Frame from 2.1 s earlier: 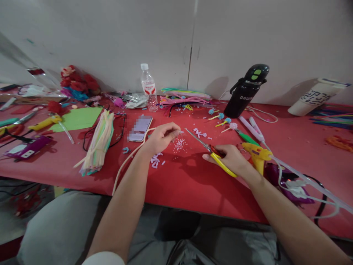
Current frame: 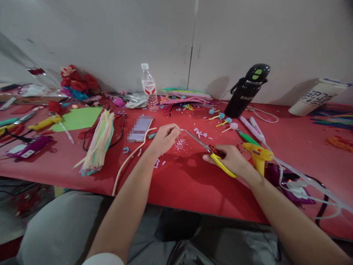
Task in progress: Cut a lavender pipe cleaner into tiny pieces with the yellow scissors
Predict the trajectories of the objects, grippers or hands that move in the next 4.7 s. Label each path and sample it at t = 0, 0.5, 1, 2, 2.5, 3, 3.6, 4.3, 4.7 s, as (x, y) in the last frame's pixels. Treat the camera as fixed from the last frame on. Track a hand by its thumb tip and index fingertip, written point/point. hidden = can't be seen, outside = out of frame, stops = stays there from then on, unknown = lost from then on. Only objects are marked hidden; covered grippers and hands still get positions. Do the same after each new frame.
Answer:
yellow-handled scissors: (212, 152) (212, 152) (212, 152) (212, 149) (216, 142) (222, 138) (221, 138) (216, 142) (213, 147)
left hand: (178, 129)/(177, 138) (180, 130)/(178, 138) (181, 129)/(178, 139) (167, 142)/(163, 146) (174, 133)/(169, 139) (195, 138)/(202, 134) (198, 135)/(198, 135) (183, 129)/(182, 128) (178, 123)/(176, 129)
right hand: (206, 160)/(223, 158) (206, 159)/(223, 159) (206, 159)/(223, 159) (206, 157)/(224, 157) (210, 149)/(227, 153) (214, 144)/(229, 148) (214, 144)/(229, 148) (209, 148)/(224, 152) (206, 153)/(222, 154)

